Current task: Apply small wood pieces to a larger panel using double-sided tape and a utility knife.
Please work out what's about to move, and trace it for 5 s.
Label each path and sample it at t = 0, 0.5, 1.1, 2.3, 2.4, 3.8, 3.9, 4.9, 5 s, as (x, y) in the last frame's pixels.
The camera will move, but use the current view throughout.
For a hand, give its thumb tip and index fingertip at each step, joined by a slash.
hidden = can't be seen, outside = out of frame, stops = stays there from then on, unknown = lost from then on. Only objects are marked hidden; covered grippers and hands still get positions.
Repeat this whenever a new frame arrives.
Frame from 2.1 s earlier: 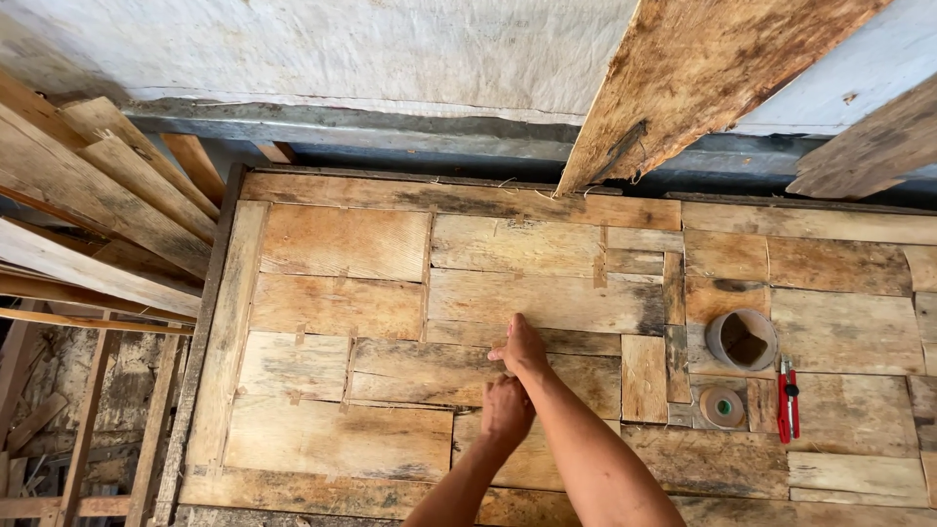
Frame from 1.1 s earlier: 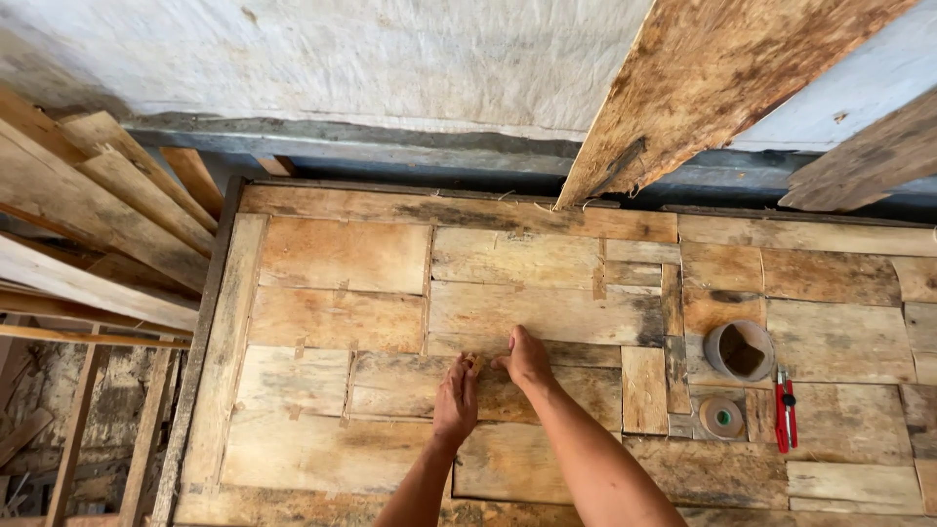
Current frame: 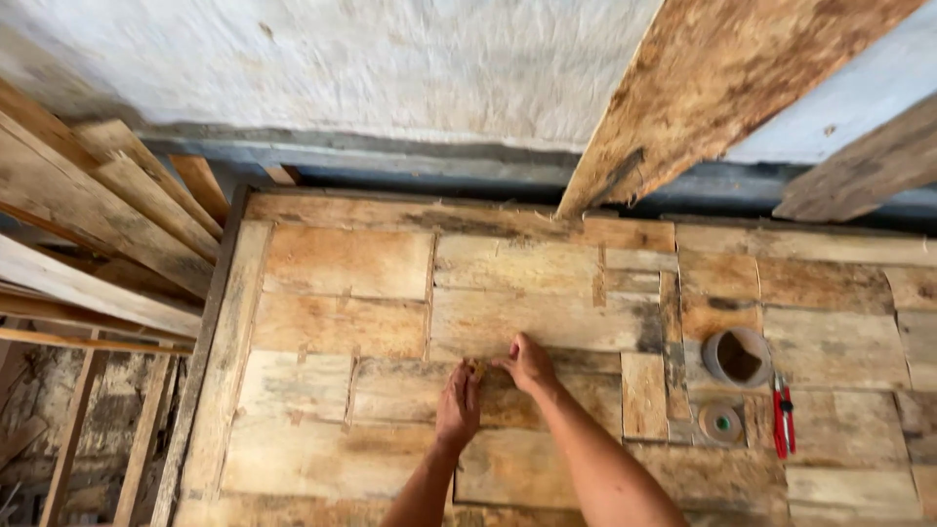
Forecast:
left hand: (472, 381)/(472, 369) (470, 383)/(471, 372) (468, 379)/(470, 369) (471, 380)/(465, 363) (471, 380)/(469, 365) (464, 412)/(464, 408) (464, 413)/(464, 407) (466, 418)/(466, 404) (465, 417)/(464, 398)
right hand: (494, 364)/(517, 357) (494, 381)/(514, 359) (500, 363)/(512, 355) (509, 407)/(531, 403) (508, 405)/(529, 403) (511, 413)/(524, 412) (514, 419)/(525, 411) (547, 424)/(598, 387) (546, 424)/(598, 389)

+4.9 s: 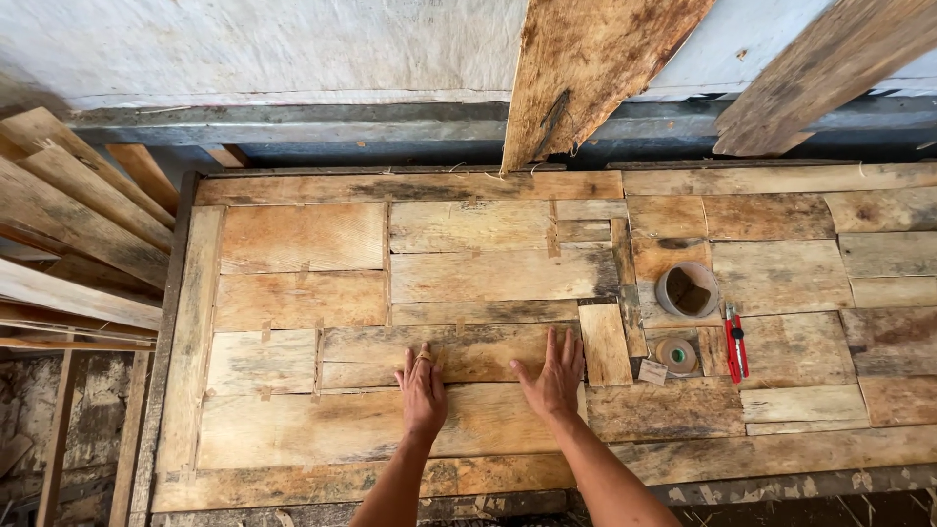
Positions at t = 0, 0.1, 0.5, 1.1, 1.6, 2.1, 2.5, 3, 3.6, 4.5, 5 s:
left hand: (436, 367)/(435, 356) (434, 367)/(432, 351) (436, 367)/(433, 351) (518, 368)/(517, 366) (565, 372)/(558, 363) (568, 375)/(562, 365) (568, 377)/(562, 373) (576, 397)/(568, 382) (601, 386)/(587, 356) (626, 355)/(598, 331) (619, 363)/(600, 333)
right hand: (511, 364)/(555, 326) (510, 364)/(555, 327) (515, 364)/(557, 328) (583, 368)/(603, 342) (591, 367)/(612, 340) (594, 363)/(617, 337) (600, 369)/(609, 342) (603, 396)/(612, 372) (643, 369)/(653, 347) (649, 347)/(625, 323) (641, 347)/(626, 324)

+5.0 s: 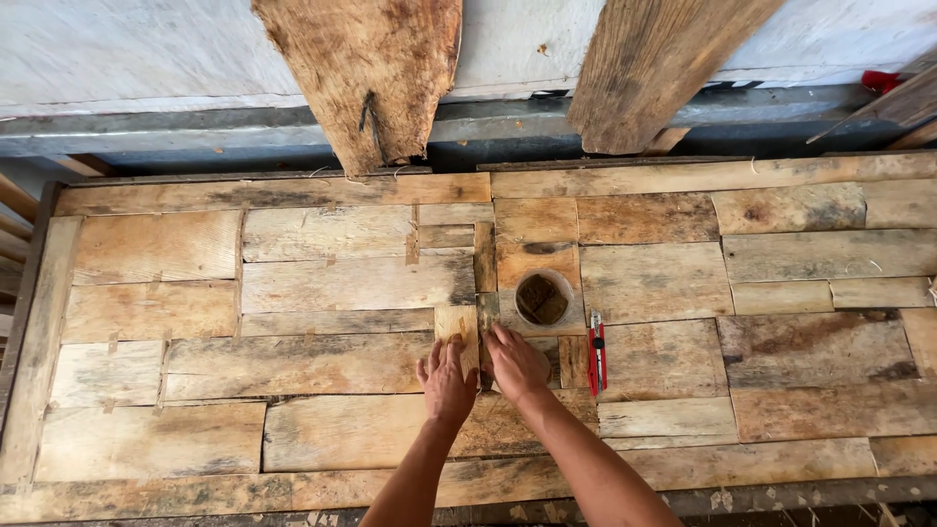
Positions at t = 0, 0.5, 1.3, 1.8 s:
brown tape roll with green core: hidden hidden (538, 359) (560, 355)
left hand: (475, 371)/(458, 340) (432, 367)/(424, 343) (480, 380)/(472, 358) (472, 384)/(466, 362)
right hand: (500, 354)/(488, 329) (487, 358)/(486, 335) (528, 387)/(527, 340) (507, 387)/(511, 372)

